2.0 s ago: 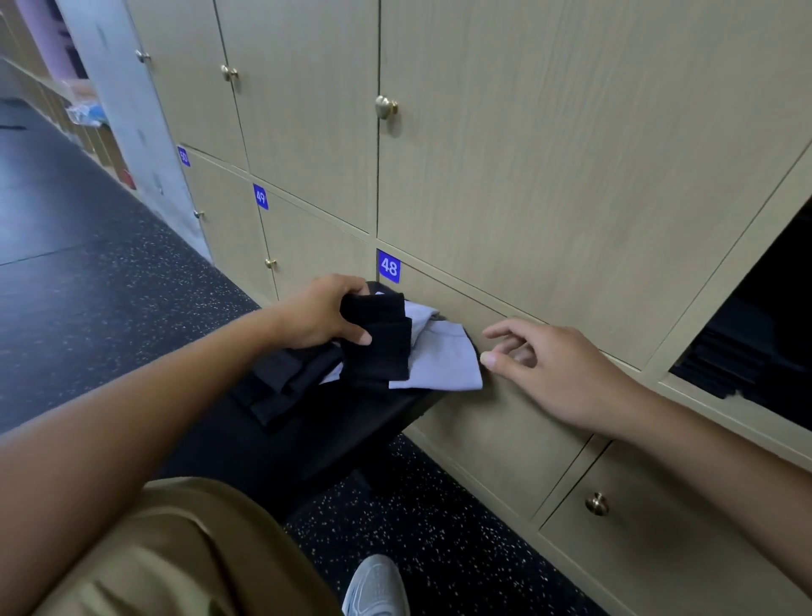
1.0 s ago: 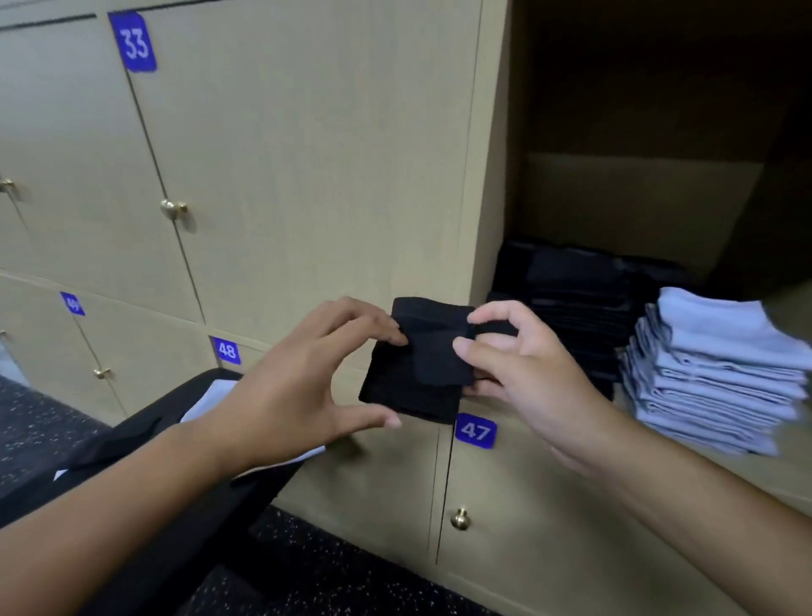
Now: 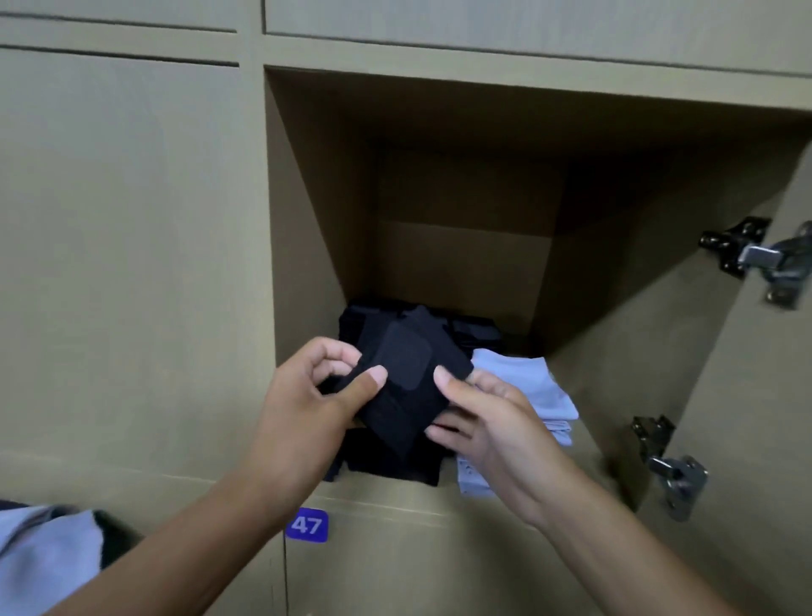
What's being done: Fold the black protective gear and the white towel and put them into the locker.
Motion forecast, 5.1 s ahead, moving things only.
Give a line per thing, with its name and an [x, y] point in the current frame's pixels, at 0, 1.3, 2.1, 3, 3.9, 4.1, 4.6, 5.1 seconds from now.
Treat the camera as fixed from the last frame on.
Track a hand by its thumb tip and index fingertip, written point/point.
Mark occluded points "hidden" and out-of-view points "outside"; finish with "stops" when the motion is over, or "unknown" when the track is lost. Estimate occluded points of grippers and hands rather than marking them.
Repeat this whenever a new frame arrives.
folded black protective sleeve: [406, 378] [489, 311] [480, 321] stops
folded white towel: [57, 559] [57, 559] [57, 559] [57, 559] [57, 559] [45, 573] [54, 551] outside
left hand: [376, 370]/[362, 370] [453, 415]/[429, 383] [446, 402]/[428, 370] [320, 405]/[308, 405] outside outside [17, 582]/[10, 583] outside
right hand: [433, 374]/[429, 379] [506, 322]/[499, 313] [491, 322]/[507, 326] [361, 392]/[362, 380] [68, 595]/[71, 550] [70, 599]/[79, 549] [99, 583]/[110, 538] [107, 525]/[114, 486]

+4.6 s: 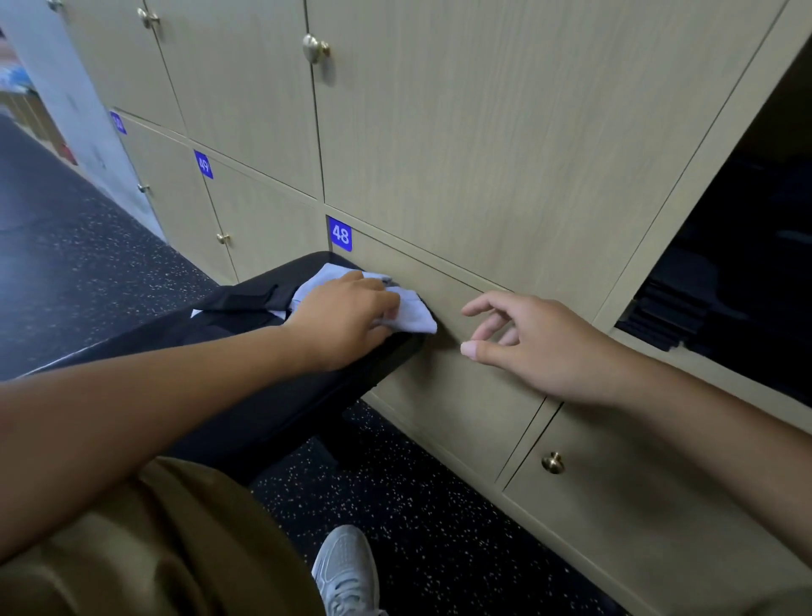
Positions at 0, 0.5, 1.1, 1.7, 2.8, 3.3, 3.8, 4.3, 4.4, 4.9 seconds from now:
folded white towel: [401, 311] [368, 232] [457, 285] [641, 268] outside outside outside outside stops
folded white towel with loop: [330, 276] [330, 276] [330, 276] [330, 276] [330, 276] [330, 276] [330, 276] [330, 276] [330, 276] [346, 280]
left hand: [387, 321]/[381, 320] [336, 201]/[335, 200] [459, 231]/[449, 232] [730, 237]/[694, 230] outside outside outside outside outside [460, 299]/[468, 279]
right hand: [461, 345]/[461, 315] [475, 302]/[476, 272] [524, 280]/[523, 246] outside/[801, 234] outside outside outside outside outside [582, 360]/[560, 326]

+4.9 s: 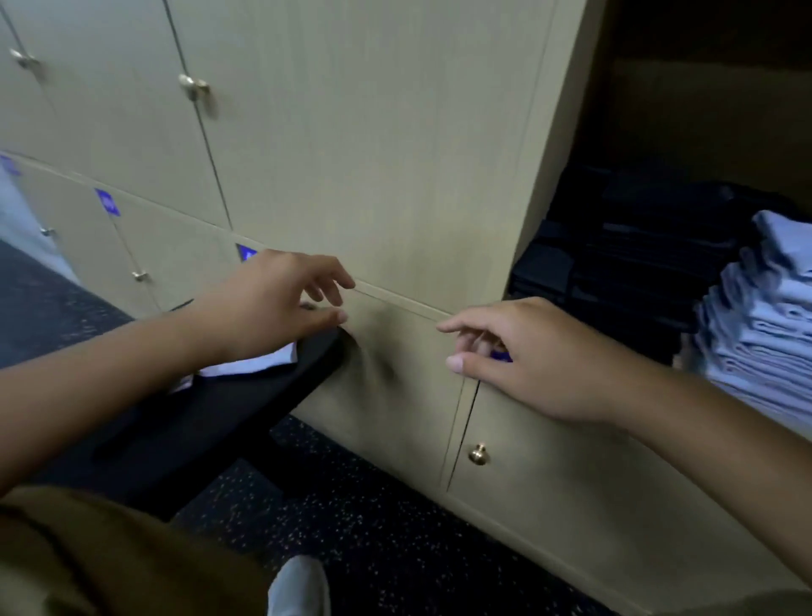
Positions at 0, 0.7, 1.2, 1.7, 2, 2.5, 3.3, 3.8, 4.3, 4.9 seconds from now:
folded white towel with loop: [273, 314] [274, 311] [268, 312] [267, 315] [245, 290] [322, 310] [443, 344] [558, 291] [709, 230] outside
left hand: [346, 313]/[353, 293] [287, 344]/[269, 320] [265, 327]/[254, 326] [255, 331]/[241, 334] [236, 286]/[230, 282] [308, 268]/[298, 278] [447, 280]/[433, 297] [561, 268]/[550, 238] [644, 206]/[618, 201] outside
right hand: [448, 354]/[434, 327] [375, 380]/[365, 353] [390, 378]/[376, 351] [394, 375]/[381, 347] [392, 373]/[380, 345] [368, 300]/[359, 262] [468, 293]/[490, 310] [615, 227]/[631, 252] [795, 219]/[783, 209] outside

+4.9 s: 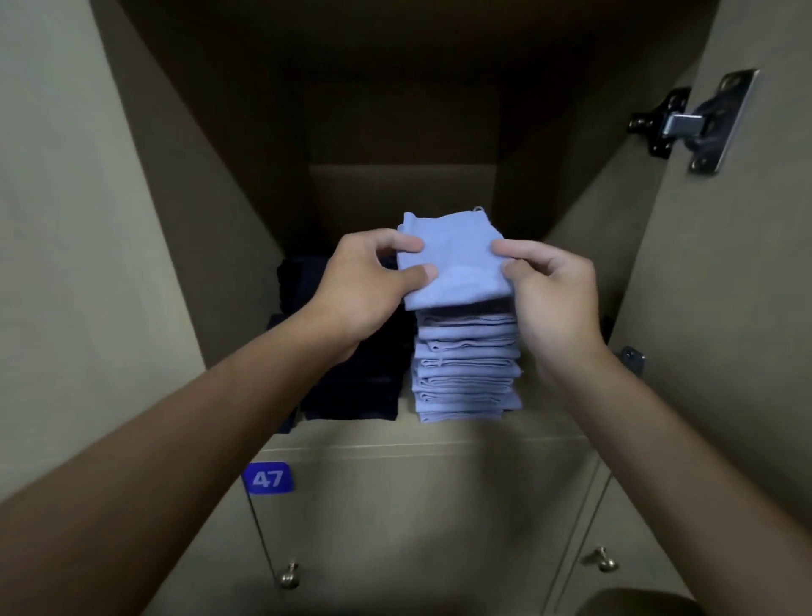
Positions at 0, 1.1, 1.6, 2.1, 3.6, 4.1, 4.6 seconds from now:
folded white towel with loop: [454, 260] [460, 278] [467, 279] stops
folded white towel: outside outside outside outside outside outside [64, 560]
left hand: [434, 267]/[426, 244] [444, 292]/[435, 297] [322, 379]/[324, 359] [57, 496]/[64, 480] outside [31, 507]/[66, 518] [150, 459]/[178, 462]
right hand: [510, 266]/[493, 244] [476, 288]/[464, 290] [372, 313]/[367, 300] [200, 444]/[190, 418] [84, 557]/[78, 526] [84, 504]/[80, 484] [158, 446]/[162, 434]

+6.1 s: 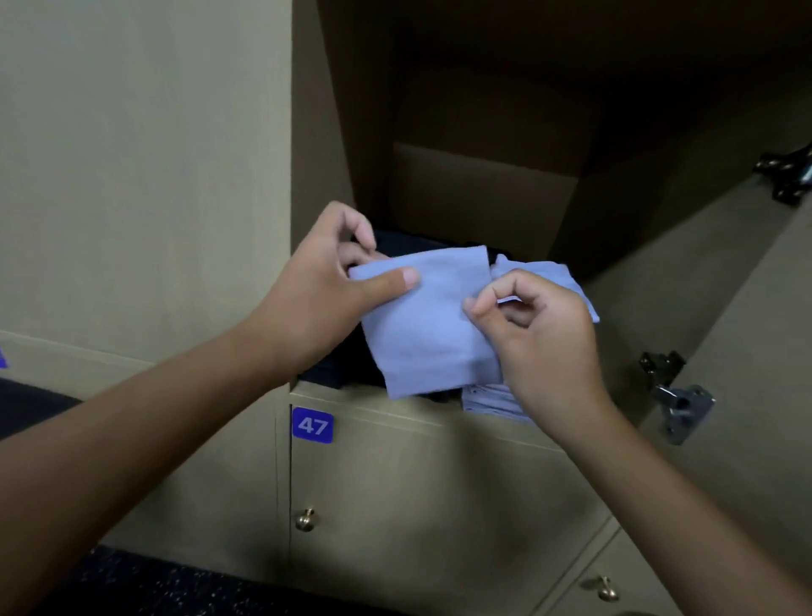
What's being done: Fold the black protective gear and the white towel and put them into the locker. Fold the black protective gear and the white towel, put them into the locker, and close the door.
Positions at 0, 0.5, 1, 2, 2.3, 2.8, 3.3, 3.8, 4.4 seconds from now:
folded white towel: [429, 320] [534, 265] [549, 248] [537, 275] stops
left hand: [410, 273]/[373, 254] [479, 279]/[486, 249] [520, 259]/[509, 232] [515, 297]/[511, 276] [460, 292]/[466, 268] [317, 336]/[323, 320] [77, 395]/[81, 374] outside outside
right hand: [470, 304]/[477, 316] [570, 272]/[571, 247] [587, 284]/[590, 264] [551, 298]/[544, 283] [531, 288]/[522, 276] [377, 342]/[372, 314] [200, 433]/[197, 386] [55, 483]/[58, 435] [69, 490]/[68, 447]

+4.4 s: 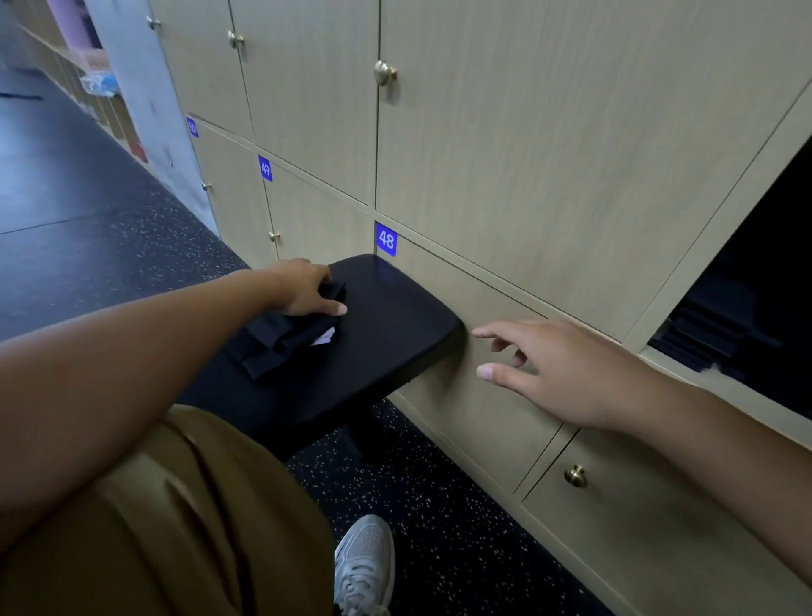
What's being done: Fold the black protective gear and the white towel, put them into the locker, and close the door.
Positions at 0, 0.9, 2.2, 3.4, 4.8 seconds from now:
folded black protective sleeve: [317, 297] [424, 229] outside outside outside
left hand: [348, 308]/[326, 282] [425, 189]/[419, 198] outside outside outside
right hand: [479, 361]/[469, 328] [522, 297]/[507, 289] outside outside outside

